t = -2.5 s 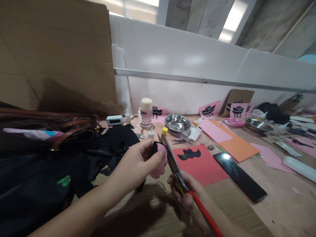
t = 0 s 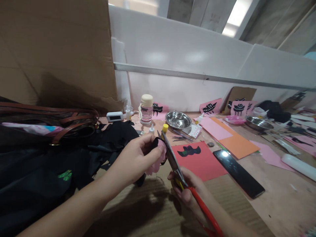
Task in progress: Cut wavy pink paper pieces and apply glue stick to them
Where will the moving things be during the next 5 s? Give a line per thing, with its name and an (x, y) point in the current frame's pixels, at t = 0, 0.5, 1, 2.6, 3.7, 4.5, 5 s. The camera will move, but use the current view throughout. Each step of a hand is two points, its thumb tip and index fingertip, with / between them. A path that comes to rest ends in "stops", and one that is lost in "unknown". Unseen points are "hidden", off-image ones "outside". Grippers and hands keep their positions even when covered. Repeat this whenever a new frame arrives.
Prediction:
wavy pink paper piece with black fabric: (157, 157) (157, 158) (158, 157) (157, 159) (152, 159) stops
left hand: (167, 145)/(162, 152) (168, 144)/(163, 154) (170, 146)/(165, 155) (168, 146)/(160, 158) (166, 146)/(159, 157) (163, 146)/(156, 156) (163, 148)/(156, 158)

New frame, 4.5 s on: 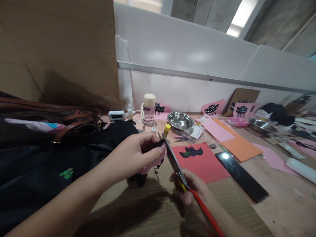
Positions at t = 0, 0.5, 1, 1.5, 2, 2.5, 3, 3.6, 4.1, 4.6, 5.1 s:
scissors with red and yellow handles: (184, 182) (183, 183) (183, 183) (183, 183) (182, 183) (182, 181) (186, 173) (171, 204) (170, 207) stops
wavy pink paper piece with black fabric: (154, 159) (153, 160) (152, 163) (150, 164) (147, 164) (144, 159) (135, 149) (138, 154) (146, 147) (153, 134) (137, 151)
thin black fabric offcut strip: (157, 172) (156, 173) (156, 173) (158, 172) (157, 173) (157, 167) (149, 183) stops
left hand: (167, 147)/(159, 157) (166, 148)/(159, 159) (167, 151)/(160, 161) (166, 151)/(158, 161) (165, 153)/(155, 162) (162, 149)/(153, 158) (146, 137)/(147, 142) (148, 144)/(153, 140) (151, 139)/(157, 137) (157, 130)/(162, 132) (150, 147)/(146, 148)
right hand: (178, 196)/(170, 183) (183, 197)/(168, 181) (183, 195)/(169, 181) (183, 197)/(169, 183) (178, 198)/(170, 183) (183, 196)/(171, 183) (185, 193)/(173, 183) (195, 210)/(171, 204) (170, 184)/(166, 175) (159, 194)/(148, 174) (160, 160)/(156, 156)

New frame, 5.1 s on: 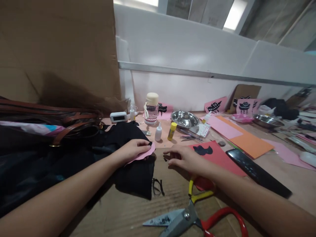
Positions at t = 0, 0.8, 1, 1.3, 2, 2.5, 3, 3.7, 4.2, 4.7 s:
wavy pink paper piece with black fabric: (144, 153) (148, 157) (147, 157) (148, 157) (148, 158) (149, 158) (148, 158) (148, 159) (148, 161) (172, 176)
thin black fabric offcut strip: (158, 187) (158, 187) (156, 187) (172, 192) hidden hidden hidden hidden hidden hidden
left hand: (159, 147)/(154, 149) (158, 153)/(156, 154) (157, 153)/(156, 153) (158, 153)/(157, 152) (159, 155)/(157, 154) (157, 154)/(157, 153) (158, 154)/(157, 153) (157, 154)/(156, 155) (157, 154)/(160, 150) (169, 172)/(185, 158)
right hand: (169, 162)/(164, 157) (156, 193)/(153, 184) (158, 189)/(157, 188) (184, 193)/(181, 195) (174, 164)/(169, 160) (172, 165)/(172, 170) (173, 164)/(169, 165) (175, 167)/(173, 172) (175, 175)/(171, 175) (171, 178)/(179, 183)

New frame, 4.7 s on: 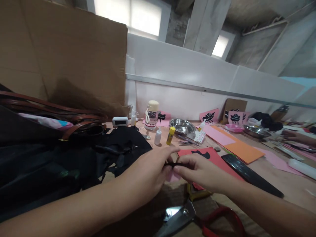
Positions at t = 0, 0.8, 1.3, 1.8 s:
scissors with red and yellow handles: (187, 212) (187, 212) (187, 218) (188, 225)
wavy pink paper piece with black fabric: (172, 169) (164, 152) stops
left hand: (170, 165)/(184, 152) (175, 162)/(169, 169) (169, 161)/(164, 164) (168, 163)/(162, 164)
right hand: (171, 171)/(178, 177) (186, 194)/(178, 183) unknown

